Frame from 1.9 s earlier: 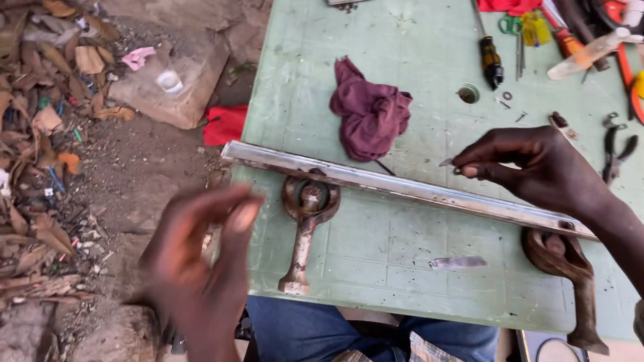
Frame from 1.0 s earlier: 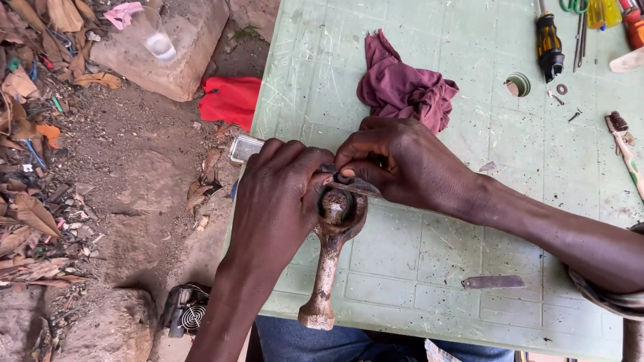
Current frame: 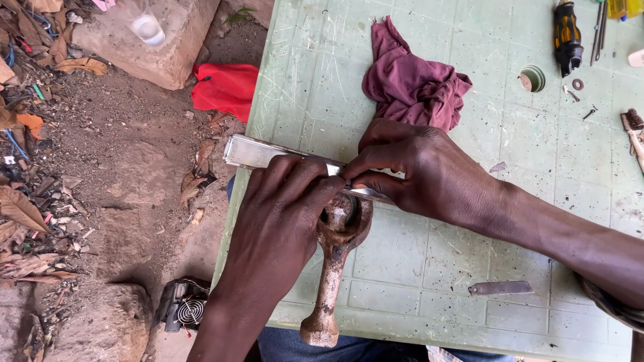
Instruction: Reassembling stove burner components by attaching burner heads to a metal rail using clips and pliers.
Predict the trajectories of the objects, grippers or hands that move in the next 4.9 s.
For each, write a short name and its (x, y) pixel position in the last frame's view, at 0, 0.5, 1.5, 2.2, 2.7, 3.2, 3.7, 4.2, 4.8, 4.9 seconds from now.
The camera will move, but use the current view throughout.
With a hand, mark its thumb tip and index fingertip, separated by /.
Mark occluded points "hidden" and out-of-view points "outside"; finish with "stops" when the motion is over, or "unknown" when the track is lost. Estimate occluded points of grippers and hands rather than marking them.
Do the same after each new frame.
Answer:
long silver metal rail: (377, 191) (425, 200) (521, 220) (506, 212) (582, 214) (592, 228) (556, 227) (519, 217) (260, 153) (256, 147)
rusty cast burner head: (335, 251) (337, 251) (358, 240) (354, 246) (359, 245) (352, 250) (352, 250) (343, 249) stops
left hand: (324, 218)/(348, 182) (342, 215)/(355, 180) (338, 198)/(363, 180) (331, 187)/(356, 172) (334, 189)/(368, 172) (322, 164)/(356, 168) (347, 171)/(368, 172) (326, 189)/(358, 176) (327, 196)/(349, 174) (324, 195)/(350, 171)
right hand: (351, 184)/(340, 179) (392, 179)/(385, 154) (597, 122)/(592, 113) (551, 177)/(521, 167) (432, 180)/(374, 170) (436, 183)/(370, 176) (425, 178)/(424, 181) (401, 174)/(393, 162) (375, 174)/(376, 157) (384, 173)/(388, 164)

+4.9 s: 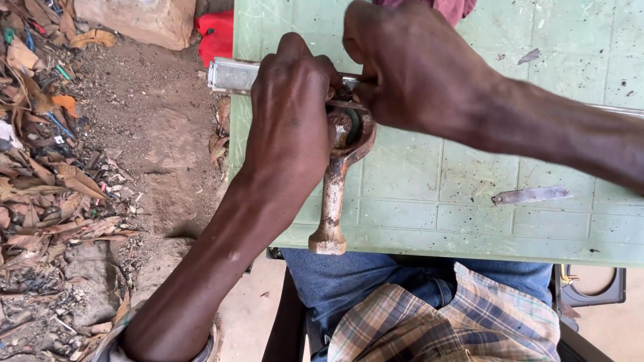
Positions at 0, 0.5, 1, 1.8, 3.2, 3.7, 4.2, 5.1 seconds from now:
long silver metal rail: (236, 76) (243, 79) (593, 114) (543, 116) (462, 106) (475, 99) (498, 102) (532, 110)
rusty cast burner head: (337, 169) (340, 169) (336, 171) (334, 170) (312, 146) (324, 156) (334, 166) (328, 162)
left hand: (314, 118)/(337, 86) (307, 113)/(331, 88) (311, 99)/(330, 86) (309, 94)/(319, 83) (302, 89)/(312, 70) (321, 109)/(327, 87) (306, 91)/(319, 76) (514, 143)/(535, 114)
right hand: (375, 82)/(374, 68) (369, 85)/(356, 86) (354, 91)/(339, 89) (344, 91)/(348, 87) outside outside outside outside

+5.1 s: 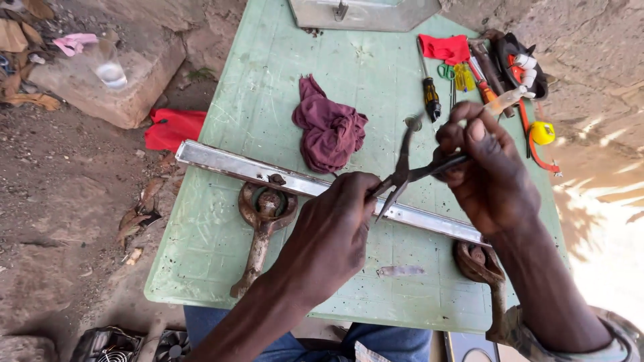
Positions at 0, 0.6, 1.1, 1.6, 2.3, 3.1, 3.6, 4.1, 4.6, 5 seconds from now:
long silver metal rail: (387, 209) (387, 209) (387, 209) (387, 209) (350, 195) (350, 193) (348, 194) (355, 196) (361, 201) (360, 200)
black needle-nose pliers: (404, 175) (433, 196) (458, 221) (389, 165) (272, 143) (274, 142) (293, 144) (298, 152) (331, 164) (333, 157)
left hand: (368, 213)/(375, 198) (393, 234)/(401, 200) (443, 250)/(424, 250) (309, 210)/(320, 184) (232, 177)/(241, 166) (236, 180)/(245, 172) (238, 178)/(249, 171) (236, 174)/(245, 168) (231, 174)/(240, 171) (226, 186)/(232, 169)
right hand: (470, 130)/(451, 125) (476, 190)/(480, 204) (535, 216)/(517, 224) (424, 164)/(410, 116) (265, 112)/(286, 121) (254, 121)/(294, 115) (269, 138)/(315, 125) (286, 132)/(311, 142) (345, 147)/(353, 174) (343, 166)/(349, 183)

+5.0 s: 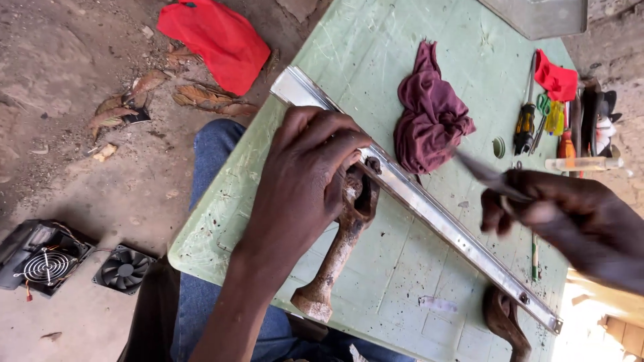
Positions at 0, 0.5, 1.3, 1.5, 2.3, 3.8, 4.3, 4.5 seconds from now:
black needle-nose pliers: (498, 183) (437, 161) (441, 152) (436, 151) (428, 164) (403, 149) (394, 159) (394, 161)
left hand: (340, 160)/(369, 145) (338, 162)/(374, 137) (346, 152)/(374, 138) (346, 154)/(375, 137) (352, 157)/(374, 140) (352, 165)/(374, 145) (342, 170)/(373, 147) (344, 169)/(373, 147)
right hand: (525, 207)/(495, 220) (453, 172)/(471, 175) (450, 171)/(466, 178) (449, 171)/(451, 172) (437, 174)/(434, 185) (435, 106)/(437, 117) (435, 142)/(412, 135) (428, 146)/(418, 138)

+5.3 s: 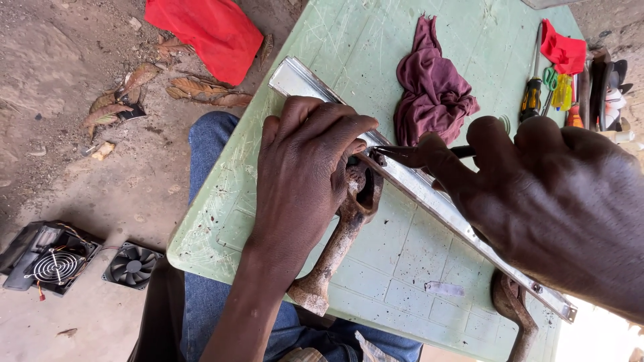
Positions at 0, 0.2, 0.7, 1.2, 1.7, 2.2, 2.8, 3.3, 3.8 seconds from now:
long silver metal rail: (435, 201) (436, 200) (439, 205) (471, 231) stops
rusty cast burner head: (349, 221) (350, 222) (356, 227) (405, 199) stops
black needle-nose pliers: (418, 155) (420, 153) (521, 185) (493, 299) (452, 290) (415, 263) (416, 275) stops
left hand: (349, 152)/(376, 127) (356, 151)/(377, 128) (353, 143)/(386, 122) (409, 228)/(406, 147) (483, 254)/(487, 188) (396, 277)/(393, 246) outside (516, 128)/(519, 129) (587, 150)/(587, 152)
right hand: (453, 160)/(432, 130) (499, 140)/(430, 117) (548, 229)/(534, 167) (489, 323)/(479, 309) (503, 340)/(504, 302) (463, 330)/(499, 286) outside/(593, 359) (583, 353)/(576, 346) (587, 357)/(587, 353)

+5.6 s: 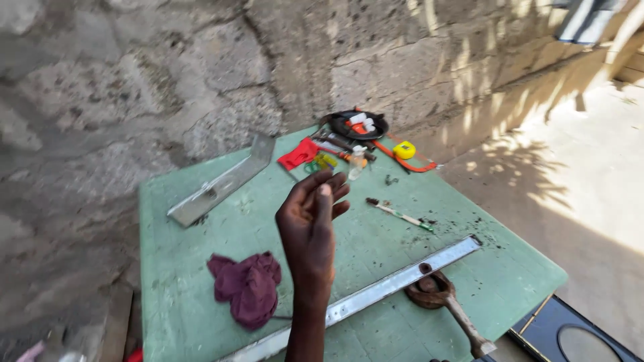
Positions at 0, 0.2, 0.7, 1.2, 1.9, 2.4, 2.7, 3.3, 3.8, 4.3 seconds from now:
small flat metal clip: (328, 181) (314, 180) (292, 168) (289, 171) (258, 177) (267, 167) (266, 173) (270, 175) (267, 172) (263, 175)
left hand: (326, 188)/(333, 173) (309, 187)/(318, 171) (272, 186)/(274, 168) (268, 175)/(272, 161) (246, 181)/(249, 170) (250, 181)/(254, 169) (255, 181)/(259, 166) (257, 183)/(260, 170) (259, 183)/(256, 167) (253, 186)/(251, 170)

